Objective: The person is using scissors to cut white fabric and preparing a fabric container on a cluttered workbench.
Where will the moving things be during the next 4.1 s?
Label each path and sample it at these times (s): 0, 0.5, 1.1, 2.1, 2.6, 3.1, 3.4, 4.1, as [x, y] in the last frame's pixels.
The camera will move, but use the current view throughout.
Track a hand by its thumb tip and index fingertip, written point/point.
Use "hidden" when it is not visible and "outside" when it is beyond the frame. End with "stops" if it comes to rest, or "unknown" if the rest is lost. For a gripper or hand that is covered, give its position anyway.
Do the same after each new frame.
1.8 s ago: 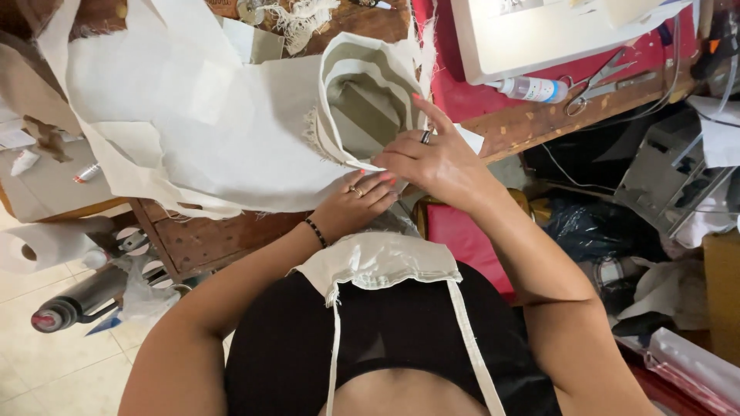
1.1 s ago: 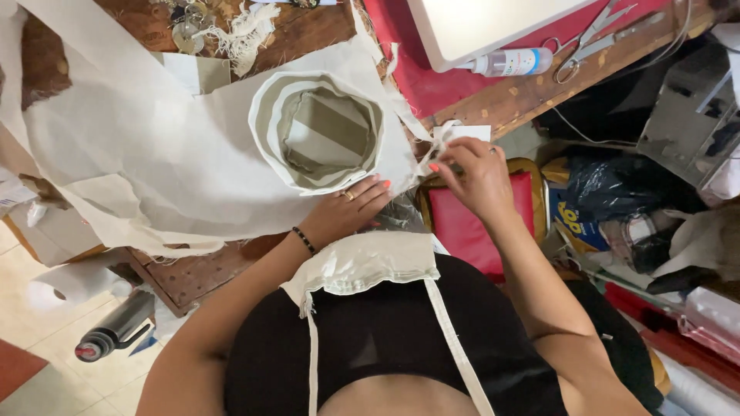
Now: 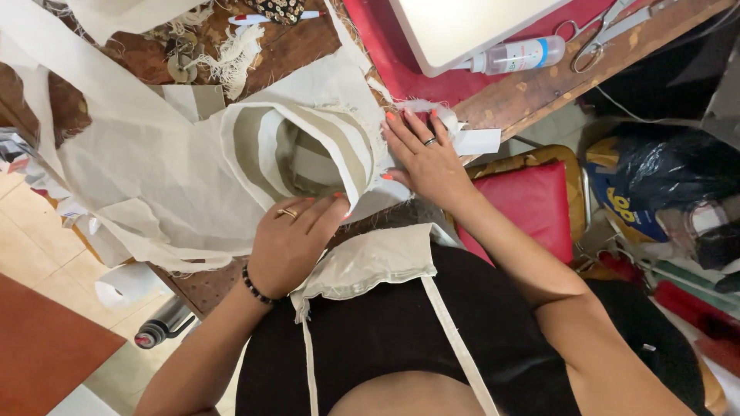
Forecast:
striped fabric container: [301, 159] [318, 173] [299, 179] [317, 168] [333, 177] [339, 177] stops
white and red pen: [271, 17] [271, 17] [271, 17] [337, 102] [377, 153] [382, 147] [388, 137] [249, 89]
frayed white fabric strip: [439, 116] [423, 140] stops
left hand: [338, 214]/[350, 201] [360, 237]/[358, 212] [254, 227]/[258, 218] [288, 218]/[295, 202] [279, 226]/[296, 219] [288, 233]/[305, 220] [303, 232]/[302, 218] [302, 183]/[270, 156]
right hand: [385, 174]/[382, 127] [402, 167]/[390, 132] [312, 53]/[293, 40] [351, 69]/[343, 73] [397, 145]/[413, 149] [400, 143]/[418, 147] [387, 133]/[416, 122] [285, 72]/[288, 63]

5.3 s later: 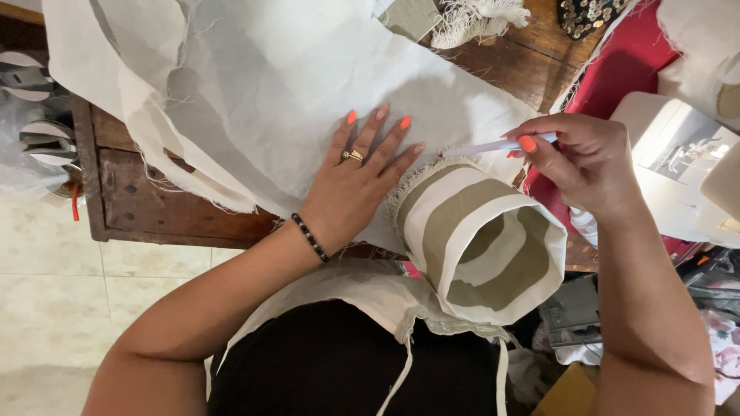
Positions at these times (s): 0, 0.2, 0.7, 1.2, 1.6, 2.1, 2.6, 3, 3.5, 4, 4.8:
white and red pen: [497, 146] [493, 147] [509, 146] [535, 160] [552, 174] [552, 190] [548, 203] [541, 215] [541, 234] [525, 264] [485, 306]
left hand: [385, 173]/[422, 145] [385, 172]/[422, 145] [386, 171]/[423, 146] [394, 176]/[427, 148] [392, 181]/[425, 151] [408, 207]/[444, 158] [398, 205]/[436, 158] [383, 200]/[423, 154] [390, 207]/[436, 160] [365, 186]/[394, 144] [357, 222]/[379, 204]
right hand: [523, 142]/[515, 133] [518, 143]/[510, 134] [539, 143]/[528, 139] [560, 160]/[549, 156] [571, 177]/[561, 168] [559, 195]/[557, 184] [552, 211]/[551, 198] [544, 220]/[541, 211] [542, 250]/[541, 240] [525, 284]/[525, 276] [480, 322]/[480, 317]

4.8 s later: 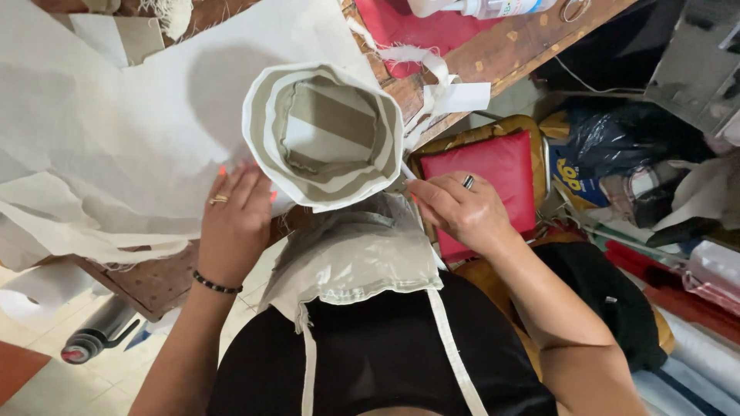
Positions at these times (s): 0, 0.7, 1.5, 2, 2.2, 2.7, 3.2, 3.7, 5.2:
white and red pen: [409, 174] [366, 208] [294, 216] [316, 217] [343, 213] [366, 206] [220, 232] [241, 191] [205, 108]
left hand: [274, 195]/[273, 170] [290, 234]/[301, 213] [290, 233]/[296, 215] [293, 234]/[297, 216] [291, 235]/[298, 215] [291, 235]/[300, 214] [287, 236]/[295, 214] [292, 235]/[300, 214] [282, 234]/[290, 214]
right hand: [419, 191]/[412, 187] [378, 223]/[370, 218] [326, 232]/[316, 225] [349, 228]/[341, 222] [374, 224]/[368, 219] [396, 213]/[390, 207] [265, 226]/[257, 216] [251, 194]/[260, 189] [212, 99]/[216, 102]

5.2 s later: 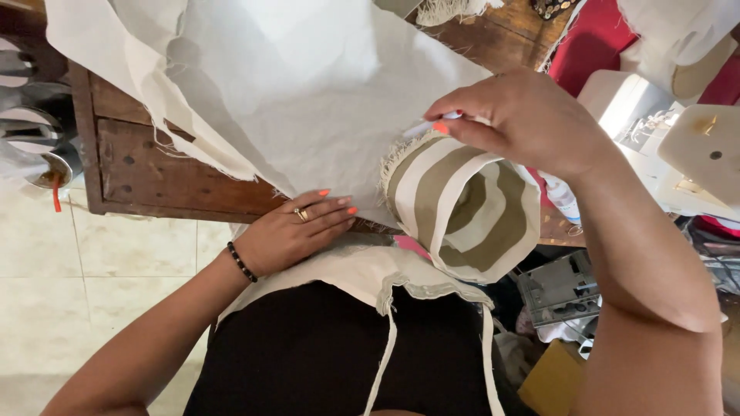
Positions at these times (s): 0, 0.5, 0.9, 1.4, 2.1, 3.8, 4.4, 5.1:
white and red pen: [432, 124] [498, 115] [500, 124] [540, 150] [532, 170] [552, 81] stops
metal scissors: [592, 218] [592, 218] [592, 218] [592, 218] [592, 218] [592, 218] [592, 216] [624, 266]
left hand: [328, 230]/[354, 221] [331, 227]/[359, 218] [335, 234]/[358, 223] [300, 242]/[302, 231] [301, 238]/[306, 229] outside [314, 238]/[309, 225] [317, 224]/[316, 225]
right hand: [445, 125]/[430, 119] [521, 118]/[503, 105] [518, 124]/[505, 115] [547, 157]/[533, 145] [533, 185]/[530, 172] [565, 246]/[570, 236] [574, 210]/[584, 223] [615, 276]/[607, 272]

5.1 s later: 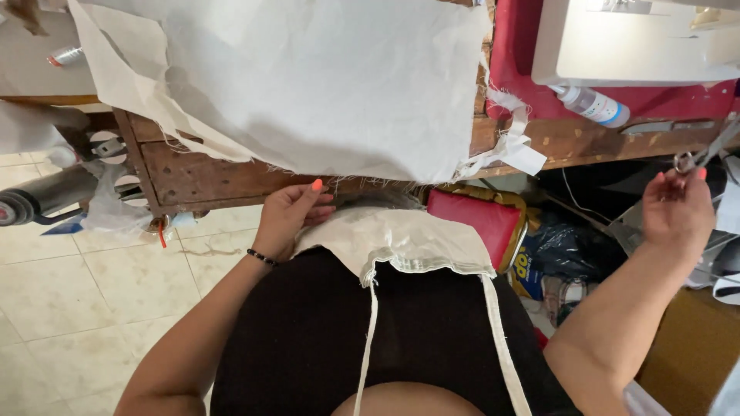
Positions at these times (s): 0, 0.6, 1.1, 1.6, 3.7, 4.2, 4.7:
metal scissors: [708, 156] [442, 317] [486, 273] [511, 321] [554, 312] [531, 312] [510, 170]
clear bottle with blue and white label: [594, 106] [594, 106] [594, 106] [608, 114] hidden hidden hidden
large white fabric piece: [289, 81] [293, 91] [382, 92] [513, 132] stops
left hand: [318, 184]/[325, 191] [355, 173]/[351, 182] [392, 184]/[394, 172] [578, 116]/[613, 100] unknown
right hand: [701, 172]/[688, 170] [468, 327]/[459, 306] [499, 317]/[475, 301] [468, 364]/[454, 340] [497, 315]/[505, 291] [469, 314]/[484, 294] [457, 176]/[497, 179]

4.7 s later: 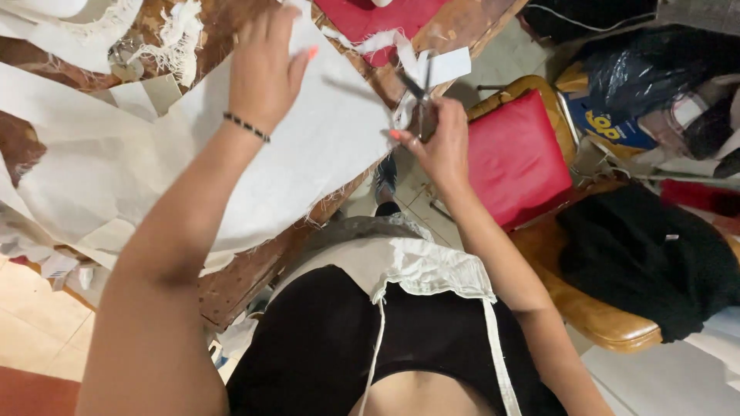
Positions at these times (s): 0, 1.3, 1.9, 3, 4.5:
metal scissors: [423, 102] [373, 178] [370, 177] [383, 172] [407, 157]
large white fabric piece: [197, 173] [206, 160] [209, 158] stops
right hand: [400, 138]/[435, 110] [347, 205]/[352, 214] [346, 201]/[346, 211] [358, 202]/[367, 211] [394, 191]/[403, 197]

